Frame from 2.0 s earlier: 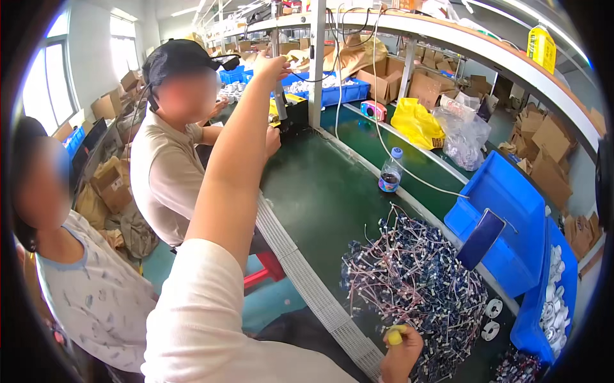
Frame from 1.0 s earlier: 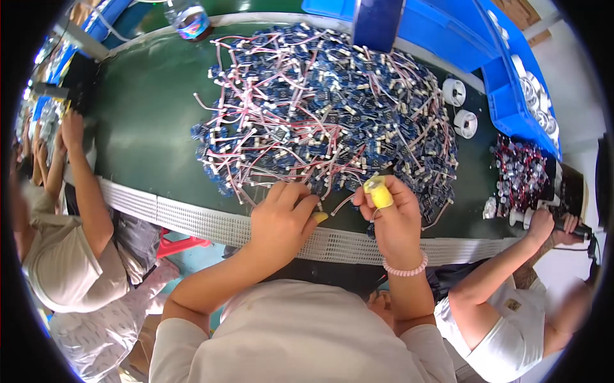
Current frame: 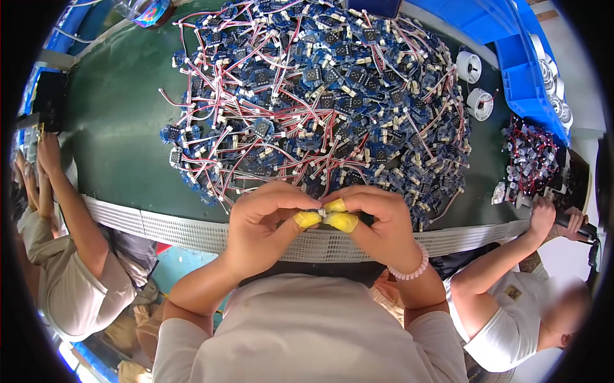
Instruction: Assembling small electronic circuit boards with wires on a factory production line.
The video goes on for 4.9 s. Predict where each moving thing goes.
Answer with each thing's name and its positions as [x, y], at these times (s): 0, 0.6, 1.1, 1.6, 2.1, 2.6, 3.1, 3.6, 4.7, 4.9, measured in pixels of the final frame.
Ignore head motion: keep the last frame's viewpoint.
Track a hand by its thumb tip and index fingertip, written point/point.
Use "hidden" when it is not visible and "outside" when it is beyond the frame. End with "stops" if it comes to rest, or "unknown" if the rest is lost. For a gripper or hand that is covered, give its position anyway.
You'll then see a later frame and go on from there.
white round plastic housing: [480, 104] [480, 104] [474, 98] [468, 143] [462, 145] [451, 130] [446, 127] [449, 153] [342, 190] [342, 189]
small blue circuit board: [313, 212] [190, 158] hidden hidden hidden hidden hidden hidden hidden hidden
left hand: [306, 219]/[319, 202] [189, 171]/[188, 146] [303, 213]/[312, 188] [389, 208]/[395, 193] [380, 200]/[381, 192] [391, 189]/[391, 182] [362, 138]/[366, 120] [334, 147]/[335, 131] [299, 208]/[316, 197] [303, 213]/[320, 201]
right hand: [336, 218]/[329, 205] [486, 108]/[489, 105] [491, 99]/[491, 91] [503, 137]/[499, 124] [477, 139]/[473, 128] [474, 124]/[473, 110] [470, 121]/[469, 107] [467, 143]/[461, 135] [327, 221]/[330, 205] [335, 231]/[338, 213]

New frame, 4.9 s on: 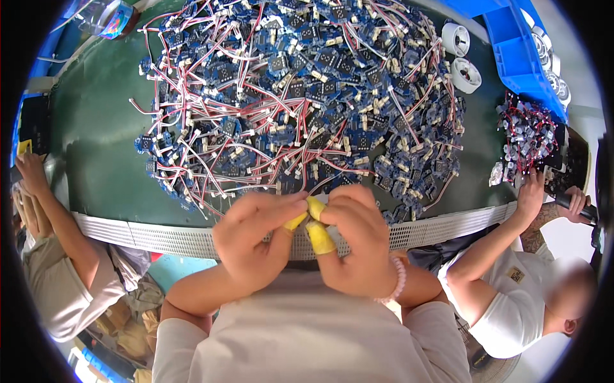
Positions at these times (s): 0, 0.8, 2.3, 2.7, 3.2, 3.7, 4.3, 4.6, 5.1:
white round plastic housing: [318, 186] [311, 185] [305, 198] [98, 156] [86, 120] hidden hidden hidden hidden
white round plastic housing: [465, 75] [465, 75] [465, 75] [455, 69] [376, 196] [316, 209] [330, 183] [208, 140] [98, 105]
blue circuit board with wires: [303, 206] [301, 214] [301, 236] [70, 164] [98, 131] hidden hidden hidden hidden
blue circuit board with wires: hidden hidden hidden hidden hidden hidden [296, 206] [299, 209] [82, 158]
left hand: [283, 212]/[297, 199] [300, 224]/[308, 203] [282, 238]/[294, 229] [72, 174]/[67, 158] [277, 203]/[278, 180] [253, 192]/[263, 173] [286, 214]/[289, 197] [281, 211]/[287, 205] [76, 170]/[69, 153]
right hand: [318, 229]/[316, 211] [343, 214]/[344, 196] [319, 239]/[317, 232] [464, 72]/[468, 64] [391, 183]/[391, 157] [324, 214]/[320, 195] [323, 213]/[315, 197] [319, 233]/[312, 210] [471, 78]/[477, 70]

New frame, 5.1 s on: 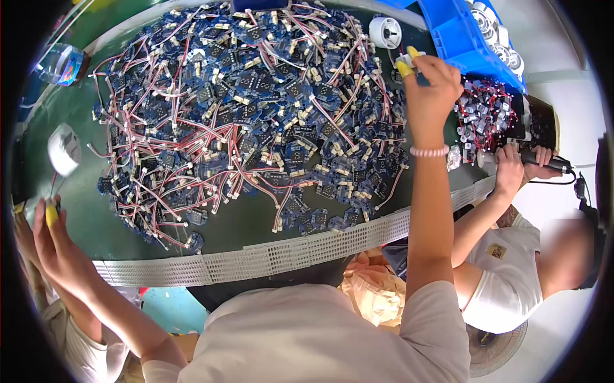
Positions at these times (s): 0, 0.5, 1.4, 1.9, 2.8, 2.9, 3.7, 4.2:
white round plastic housing: [63, 149] [69, 232] stops
white round plastic housing: [385, 33] [361, 169] [300, 210] [273, 182] [255, 239] [259, 240] [252, 210] [250, 212]
blue circuit board with wires: [56, 202] [73, 205] stops
left hand: [52, 214]/[44, 198] [221, 225]/[226, 206] [246, 225]/[256, 199] [233, 221]/[231, 200] [233, 223]/[240, 213] [232, 221]/[239, 211] [232, 224]/[232, 202] [232, 231]/[236, 201]
right hand: [410, 69]/[414, 60] [404, 135]/[403, 107] [304, 208]/[301, 191] [263, 218]/[255, 201] [270, 238]/[261, 218] [273, 238]/[263, 218] [265, 214]/[258, 195] [268, 210]/[260, 196]

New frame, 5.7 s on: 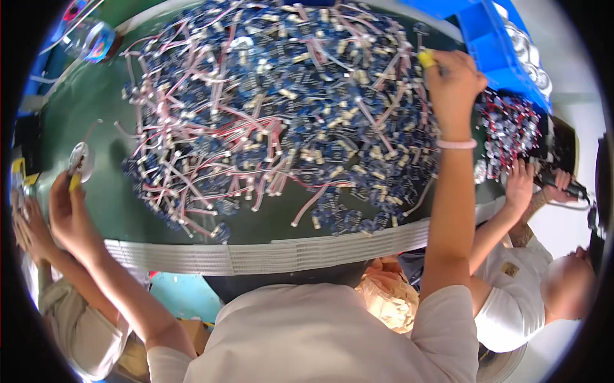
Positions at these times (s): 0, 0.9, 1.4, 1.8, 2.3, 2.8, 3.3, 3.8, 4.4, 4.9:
white round plastic housing: [81, 162] [73, 205] [73, 205] [73, 205] [73, 205] [73, 205] [73, 205] [73, 205] [73, 205] hidden
white round plastic housing: hidden [327, 184] [307, 186] [304, 192] [299, 200] [270, 180] [205, 172] [259, 175] [260, 176] [259, 193]
blue circuit board with wires: [75, 172] [78, 193] [78, 193] [78, 193] [78, 193] [78, 193] [78, 193] [78, 193] hidden hidden
blue circuit board with wires: hidden [280, 194] [271, 190] [279, 200] [279, 177] [246, 155] [175, 181] [254, 190] [263, 205] [268, 230]
left hand: [74, 186]/[65, 171] [267, 210]/[281, 183] [268, 201]/[274, 175] [268, 209]/[278, 188] [260, 189]/[272, 167] [246, 166]/[245, 142] [166, 195]/[165, 155] [256, 208]/[255, 177] [255, 218]/[261, 194] [255, 237]/[267, 220]
right hand: [427, 61]/[429, 54] [330, 198]/[335, 182] [298, 198]/[297, 178] [291, 215]/[293, 188] [299, 196]/[301, 179] [287, 230]/[281, 224] [266, 212]/[260, 197] [285, 218]/[276, 200] [287, 213]/[287, 202] [286, 235]/[284, 225]

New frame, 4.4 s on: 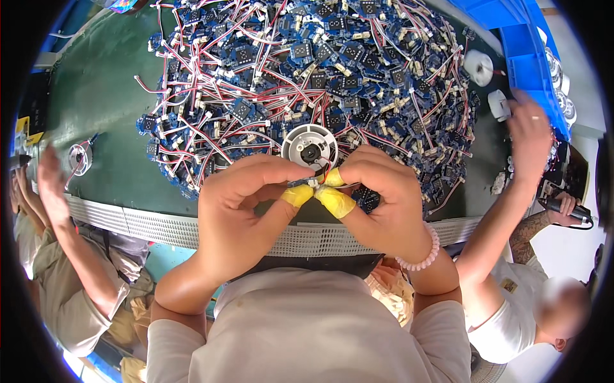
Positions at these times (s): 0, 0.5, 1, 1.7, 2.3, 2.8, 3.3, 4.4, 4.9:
white round plastic housing: [309, 150] [306, 168] [104, 126] [82, 125] stops
white round plastic housing: [478, 67] [478, 67] [478, 67] [454, 161] [355, 188] [352, 195] [328, 185] [302, 200] [315, 179]
blue circuit board with wires: [302, 182] [303, 210] [71, 142] [107, 133] stops
blue circuit board with wires: hidden hidden hidden hidden [284, 171] [295, 178] [310, 164] [284, 160] [298, 141]
left hand: [292, 196]/[307, 170] [289, 216]/[309, 199] [68, 153]/[68, 138] [287, 143]/[296, 121] [282, 185]/[285, 150] [286, 185]/[301, 170] [296, 170]/[307, 154] [281, 174]/[284, 154] [291, 156]/[302, 130]
right hand: [329, 195]/[332, 183] [325, 218]/[326, 207] [497, 97]/[500, 93] [478, 166]/[484, 154] [322, 187]/[317, 171] [322, 188]/[320, 179] [342, 186]/[335, 168] [309, 175]/[307, 156] [325, 159]/[326, 144]

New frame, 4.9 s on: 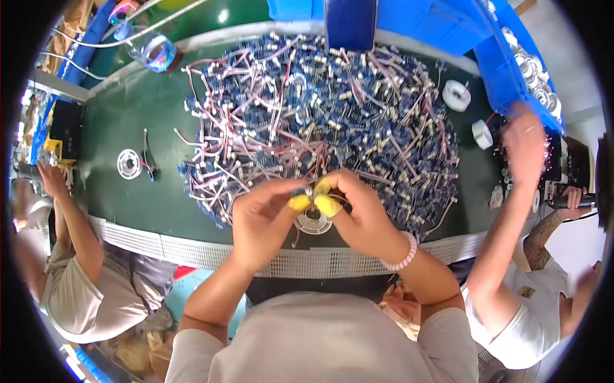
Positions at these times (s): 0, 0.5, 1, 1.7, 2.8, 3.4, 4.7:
white round plastic housing: [313, 218] [315, 225] [315, 247] [144, 177] stops
white round plastic housing: [482, 134] [482, 134] [482, 134] [482, 150] [333, 207] [329, 206] [274, 167]
blue circuit board with wires: [302, 192] [301, 206] [294, 220] hidden [154, 196] stops
blue circuit board with wires: hidden hidden hidden hidden [303, 224] [308, 229] [250, 172]
left hand: [298, 204]/[304, 184] [301, 216]/[305, 198] [294, 228]/[301, 213] [196, 187]/[191, 170] [298, 233]/[303, 214] [299, 235]/[307, 223] [242, 175]/[242, 157]
right hand: [323, 205]/[322, 193] [320, 218]/[320, 205] [315, 230]/[316, 221] [495, 146]/[498, 138] [325, 234]/[322, 220] [324, 236]/[320, 230] [331, 238]/[326, 233]

